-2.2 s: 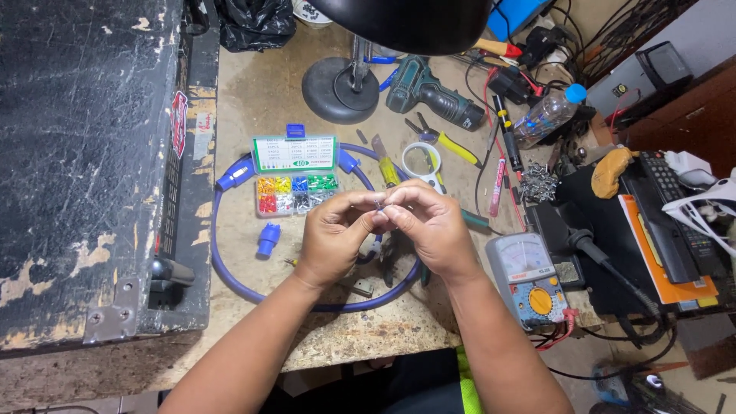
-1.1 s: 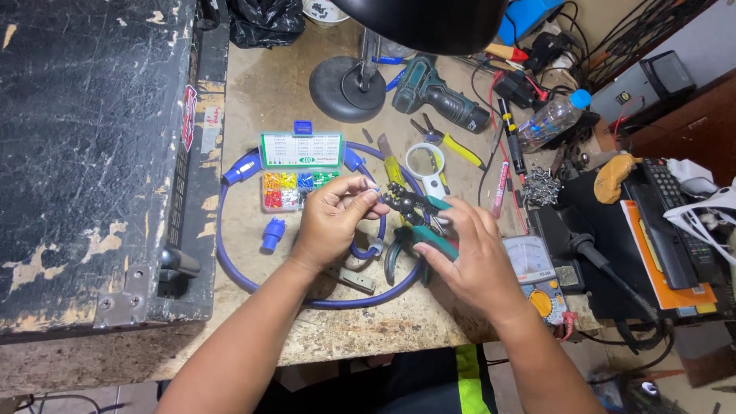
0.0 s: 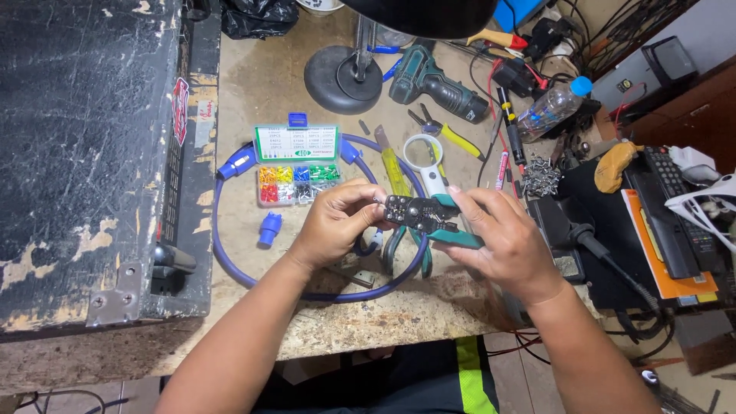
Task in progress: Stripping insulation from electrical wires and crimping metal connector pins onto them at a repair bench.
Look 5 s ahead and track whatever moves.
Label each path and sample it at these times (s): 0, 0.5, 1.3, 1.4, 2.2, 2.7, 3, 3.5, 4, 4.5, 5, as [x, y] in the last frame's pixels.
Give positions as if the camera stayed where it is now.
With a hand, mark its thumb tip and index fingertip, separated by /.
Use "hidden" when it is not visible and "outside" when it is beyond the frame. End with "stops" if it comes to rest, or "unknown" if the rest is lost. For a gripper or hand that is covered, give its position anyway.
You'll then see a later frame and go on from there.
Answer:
green-handled crimping tool: [435, 217] [434, 217] [433, 215] [433, 215] [433, 214] [429, 202] [429, 199] [431, 204] [430, 205] [433, 206] [445, 226]
left hand: [386, 202]/[390, 200] [385, 202]/[390, 201] [384, 200]/[390, 197] [385, 200]/[390, 197] [380, 196]/[384, 193] [375, 191]/[378, 188] [378, 191]/[381, 186] [382, 193]/[386, 185] [378, 193]/[384, 186] [382, 195]/[389, 193] [393, 231]/[402, 235]
right hand: [438, 247]/[450, 189] [436, 246]/[448, 188] [438, 248]/[450, 189] [438, 247]/[451, 188] [439, 243]/[447, 187] [438, 215]/[457, 182] [444, 214]/[454, 190] [438, 222]/[453, 192] [433, 220]/[450, 191] [435, 221]/[455, 192] [448, 231]/[460, 187]

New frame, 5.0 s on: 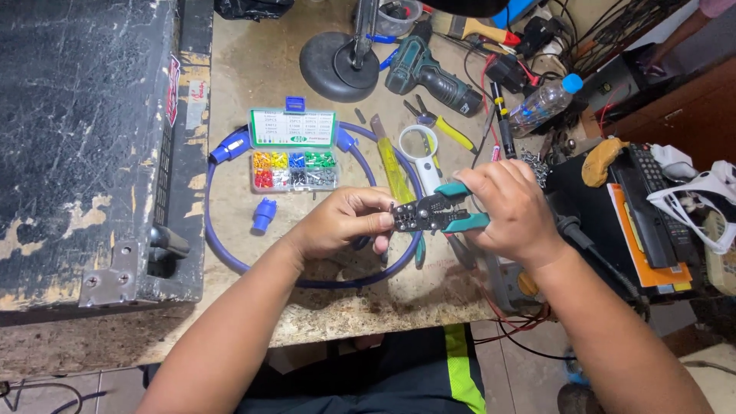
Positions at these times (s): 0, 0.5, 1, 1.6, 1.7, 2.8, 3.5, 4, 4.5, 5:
green-handled crimping tool: [445, 213] [441, 211] [440, 210] [441, 212] [441, 212] [425, 141] [431, 149] stops
left hand: [393, 218]/[401, 222] [391, 226]/[396, 233] [389, 223]/[391, 231] [391, 225]/[395, 230] [390, 224]/[396, 230] [372, 168]/[373, 161] [355, 162]/[354, 155] [350, 172]/[349, 168] [356, 166]/[354, 161] [365, 167]/[362, 159]
right hand: [446, 219]/[459, 175] [446, 204]/[447, 170] [463, 201]/[448, 176] [440, 211]/[449, 178] [445, 209]/[450, 179] [407, 163]/[450, 134] [454, 233]/[463, 220] [475, 223]/[472, 214] [375, 261]/[373, 253] [389, 189]/[400, 171]

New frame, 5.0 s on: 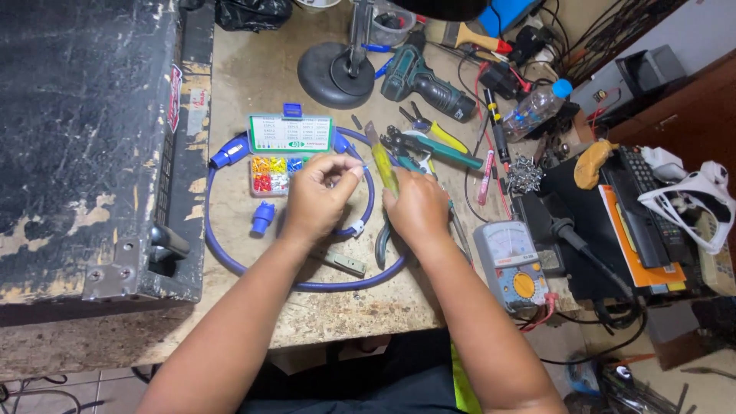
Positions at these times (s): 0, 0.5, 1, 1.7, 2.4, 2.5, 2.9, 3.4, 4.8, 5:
yellow utility knife: [383, 164] [408, 188] [385, 197] [378, 193] [402, 198] [396, 204] [384, 194] [386, 199] [368, 205] [364, 212]
left hand: [361, 171]/[358, 162] [357, 170]/[357, 163] [356, 174]/[355, 170] [353, 174]/[354, 169] [354, 165]/[356, 163] [356, 166]/[358, 165] [359, 171]/[360, 171] [356, 174]/[357, 172] [352, 180]/[349, 180] [340, 175]/[341, 178]
right hand: [385, 193]/[395, 176] [413, 207]/[414, 188] [394, 219]/[395, 198] [394, 223]/[391, 195] [397, 214]/[403, 193] [392, 219]/[394, 195] [391, 218]/[394, 190] [388, 217]/[390, 191] [369, 221]/[373, 196] [366, 228]/[369, 203]

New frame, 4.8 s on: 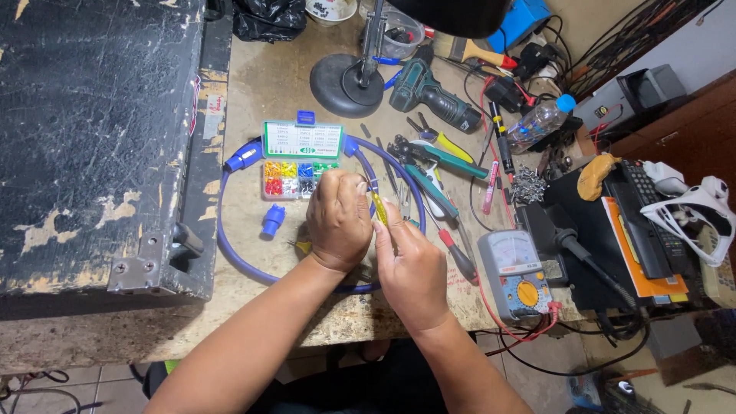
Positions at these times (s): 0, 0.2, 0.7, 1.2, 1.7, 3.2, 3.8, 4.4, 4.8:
blue electrical cable: [345, 289] [347, 289] [346, 288] [350, 304] [373, 186] [355, 297] [354, 297] [367, 302] [360, 298]
yellow utility knife: [379, 209] [375, 216] [381, 219] [452, 189] hidden [443, 192] stops
left hand: [363, 185]/[359, 185] [351, 180]/[352, 183] [359, 185]/[358, 193] [385, 213]/[379, 220] [397, 234]/[397, 228] [404, 217]/[406, 220] [399, 217]/[403, 219] [404, 222]/[413, 211] [402, 219]/[411, 207]
right hand: [379, 226]/[383, 202] [376, 232]/[379, 208] [381, 238]/[384, 214] [412, 218]/[400, 211] [426, 231]/[423, 237] [424, 215]/[411, 223] [413, 208]/[419, 231] [425, 212]/[421, 215] [417, 216]/[424, 217]

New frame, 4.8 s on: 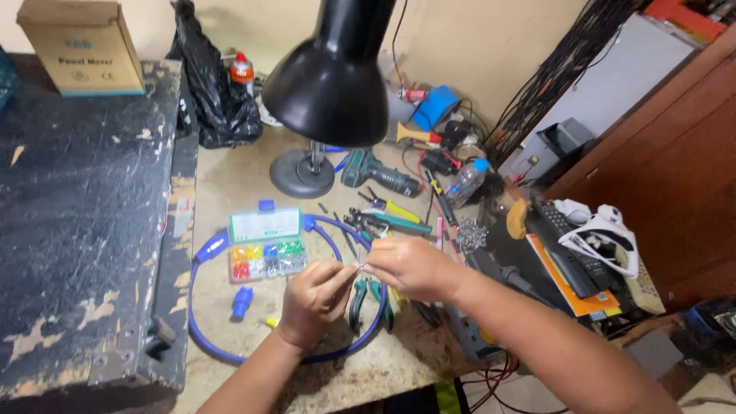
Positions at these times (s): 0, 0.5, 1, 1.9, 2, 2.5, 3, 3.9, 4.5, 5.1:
blue electrical cable: [323, 356] [318, 355] [315, 355] [321, 358] [319, 360] [318, 359] [304, 360] [302, 350] stops
small wire ferrule pin: hidden hidden hidden hidden hidden [269, 237] [326, 220] [329, 229] [327, 232] [325, 238]
left hand: [352, 276]/[355, 264] [346, 267]/[349, 269] [311, 246]/[311, 241] [290, 304]/[277, 292] [289, 303]/[276, 292] [284, 292]/[272, 284] [305, 232]/[305, 223] [305, 238]/[302, 218] [310, 241]/[305, 220] [312, 243]/[306, 220]
right hand: [364, 271]/[372, 271] [361, 260]/[358, 260] [370, 251]/[369, 252] [269, 252]/[270, 251] [268, 252]/[268, 252] [277, 233]/[281, 234] [329, 227]/[331, 215] [335, 225]/[341, 211] [332, 228]/[338, 216] [328, 234]/[331, 220]

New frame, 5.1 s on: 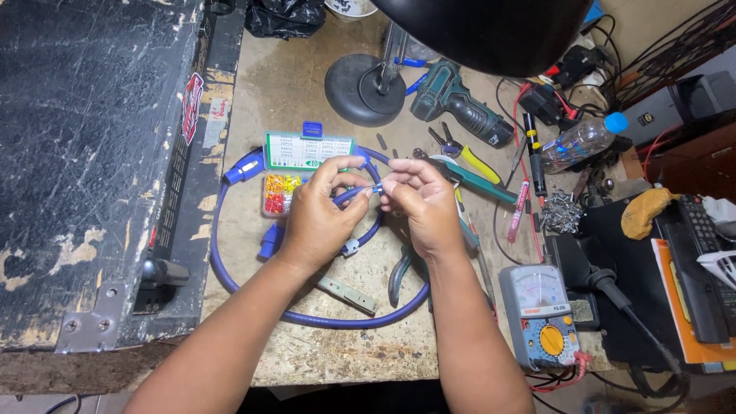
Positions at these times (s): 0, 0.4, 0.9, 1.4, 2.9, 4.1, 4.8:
green-handled crimping tool: [469, 179] [469, 179] [469, 179] [469, 179] [448, 188] [471, 258] [427, 257]
small wire ferrule pin: [381, 186] [378, 189] [382, 193] [378, 193] [372, 183] [391, 196] [398, 210]
left hand: [364, 193]/[362, 161] [367, 196]/[365, 160] [372, 198]/[363, 168] [369, 194]/[370, 179] [370, 181]/[368, 173] [385, 202]/[390, 185] [394, 213]/[396, 204]
right hand: [386, 182]/[392, 164] [379, 189]/[379, 179] [380, 195]/[382, 186] [375, 191]/[378, 190] [459, 230]/[458, 205] [458, 318]/[460, 259] [423, 292]/[450, 235]

